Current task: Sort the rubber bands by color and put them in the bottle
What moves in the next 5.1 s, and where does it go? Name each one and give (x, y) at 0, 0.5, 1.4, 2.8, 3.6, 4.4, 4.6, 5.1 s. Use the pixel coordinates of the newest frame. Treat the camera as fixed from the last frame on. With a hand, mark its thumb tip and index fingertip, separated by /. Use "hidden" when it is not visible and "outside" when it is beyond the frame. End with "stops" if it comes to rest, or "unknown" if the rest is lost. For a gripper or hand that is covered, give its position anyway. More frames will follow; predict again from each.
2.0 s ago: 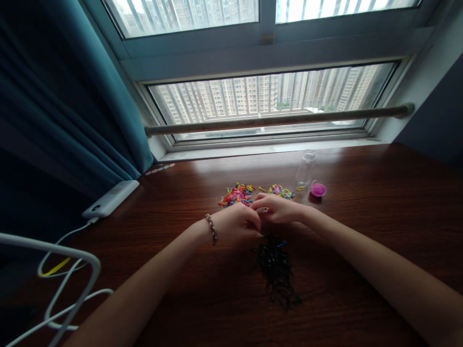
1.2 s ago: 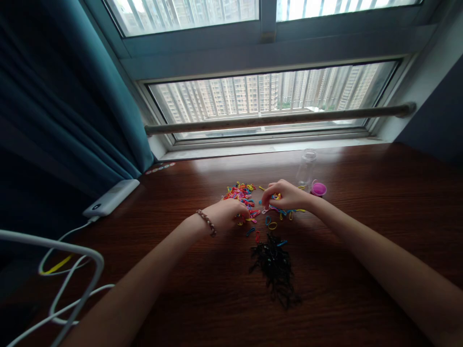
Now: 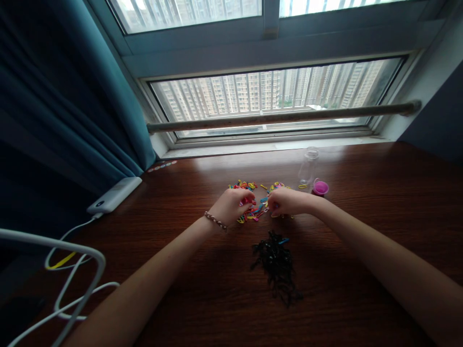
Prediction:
left hand: (254, 206)/(257, 202) (252, 200)/(253, 195) (255, 204)/(258, 198) (258, 199)/(256, 187) (269, 235)/(273, 237) (262, 217)/(262, 218) (246, 198)/(252, 191) (250, 185)/(252, 185)
right hand: (275, 213)/(274, 213) (254, 213)/(253, 200) (277, 191)/(276, 191) (260, 195)/(257, 193) (271, 189)/(270, 190) (265, 188)/(261, 190) (273, 185)/(268, 187) (256, 187)/(255, 189)

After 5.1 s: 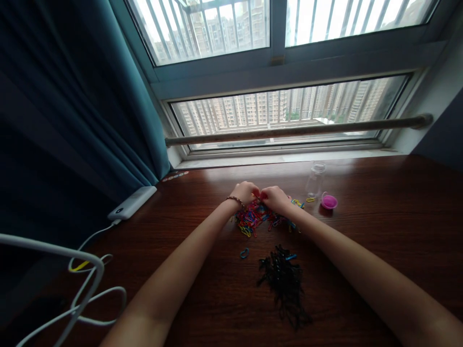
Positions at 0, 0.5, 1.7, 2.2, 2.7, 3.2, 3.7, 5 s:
pile of colorful rubber bands: (264, 213) (273, 213) (268, 211) (258, 210) (258, 210) (258, 210) (258, 210) (268, 213)
left hand: (257, 197)/(259, 196) (262, 202)/(265, 203) (247, 189)/(247, 189) (247, 194)/(245, 194) (245, 187)/(243, 186) (248, 190)/(244, 188) (247, 183)/(243, 182) (256, 213)/(258, 211)
right hand: (263, 199)/(262, 201) (279, 206)/(276, 205) (272, 196)/(270, 195) (290, 243)/(285, 242) (286, 234)/(273, 231) (289, 226)/(276, 223) (251, 250)/(247, 250) (301, 240)/(301, 242)

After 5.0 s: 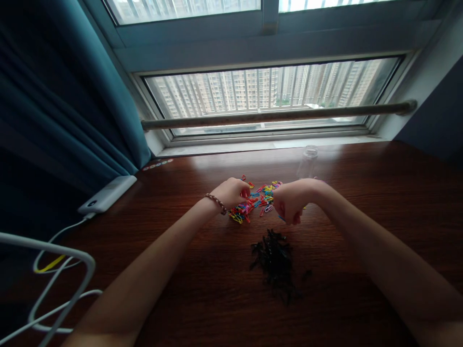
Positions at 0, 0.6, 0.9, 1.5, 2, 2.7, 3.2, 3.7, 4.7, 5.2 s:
left hand: (246, 201)/(248, 199) (250, 197)/(247, 198) (250, 190)/(247, 192) (250, 191)/(249, 192) (254, 190)/(253, 190) (241, 199)/(241, 196) (240, 185)/(240, 185) (244, 186)/(245, 182) (249, 186)/(252, 178) (239, 201)/(241, 201)
right hand: (291, 225)/(292, 226) (274, 196)/(274, 193) (270, 193)/(269, 193) (271, 194)/(265, 188) (276, 180)/(273, 178) (256, 196)/(253, 198) (258, 185)/(253, 186) (259, 191)/(255, 193) (259, 180)/(258, 182) (248, 209)/(244, 207)

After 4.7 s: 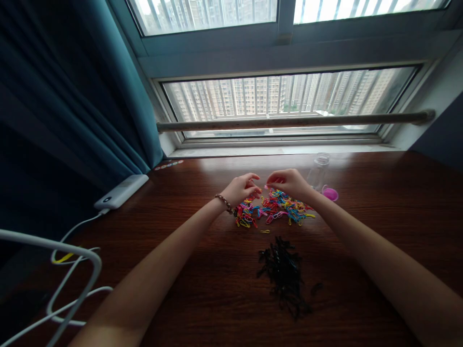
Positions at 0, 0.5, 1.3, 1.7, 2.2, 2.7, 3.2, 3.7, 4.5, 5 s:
pile of colorful rubber bands: (272, 207) (268, 203) (267, 200) (263, 208) (269, 195) (262, 207) (268, 209) (263, 210) (263, 203) (262, 205)
yellow rubber band: (265, 231) (265, 231) (259, 239) hidden hidden hidden hidden hidden hidden hidden
left hand: (258, 190)/(261, 182) (248, 205)/(249, 205) (248, 196)/(251, 194) (251, 202)/(251, 200) (261, 236)/(267, 243) (232, 211)/(229, 209) (246, 202)/(246, 202) (248, 201)/(246, 202) (232, 214)/(231, 214) (230, 206)/(235, 207)
right hand: (269, 185)/(267, 186) (257, 213)/(252, 211) (260, 237)/(257, 238) (269, 215)/(266, 219) (255, 215)/(253, 217) (264, 204)/(261, 207) (270, 195)/(266, 196) (257, 203)/(255, 206) (264, 203)/(256, 207) (261, 204)/(259, 205)

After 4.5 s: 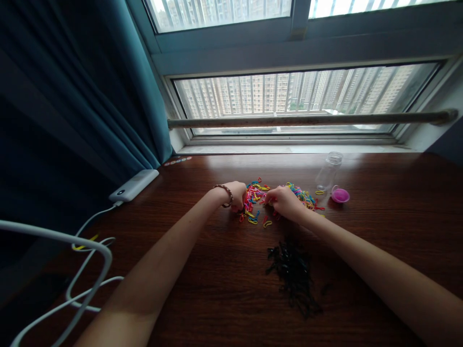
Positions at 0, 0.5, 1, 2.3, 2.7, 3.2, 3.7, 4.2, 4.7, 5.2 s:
pile of colorful rubber bands: (271, 201) (271, 203) (281, 206) (274, 204) (278, 205) (272, 204) (276, 205) stops
left hand: (241, 211)/(240, 211) (239, 203)/(244, 204) (277, 229)/(275, 224) (243, 193)/(246, 190) (243, 187)/(245, 186) (249, 194)/(248, 191) (245, 194)/(245, 192) (243, 190)/(245, 188) (246, 186)/(247, 187) (249, 190)/(247, 191)
right hand: (273, 201)/(265, 205) (269, 202)/(268, 203) (275, 183)/(276, 183) (281, 192)/(274, 195) (286, 183)/(280, 183) (258, 194)/(248, 191) (278, 189)/(276, 192) (270, 186)/(270, 187) (272, 185)/(272, 183) (277, 187)/(277, 188)

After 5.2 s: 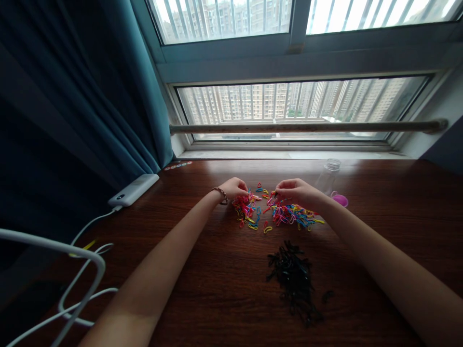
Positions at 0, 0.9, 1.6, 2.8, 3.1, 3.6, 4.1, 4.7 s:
left hand: (249, 195)/(247, 196) (275, 225)/(277, 224) (241, 202)/(240, 197) (242, 194)/(245, 190) (236, 195)/(243, 190) (241, 195)/(242, 193) (237, 188)/(239, 186) (237, 187)/(237, 185)
right hand: (278, 192)/(277, 194) (298, 233)/(287, 238) (259, 218)/(247, 209) (272, 198)/(268, 199) (265, 204)/(256, 202) (284, 189)/(281, 189) (257, 198)/(249, 196) (253, 202)/(246, 199)

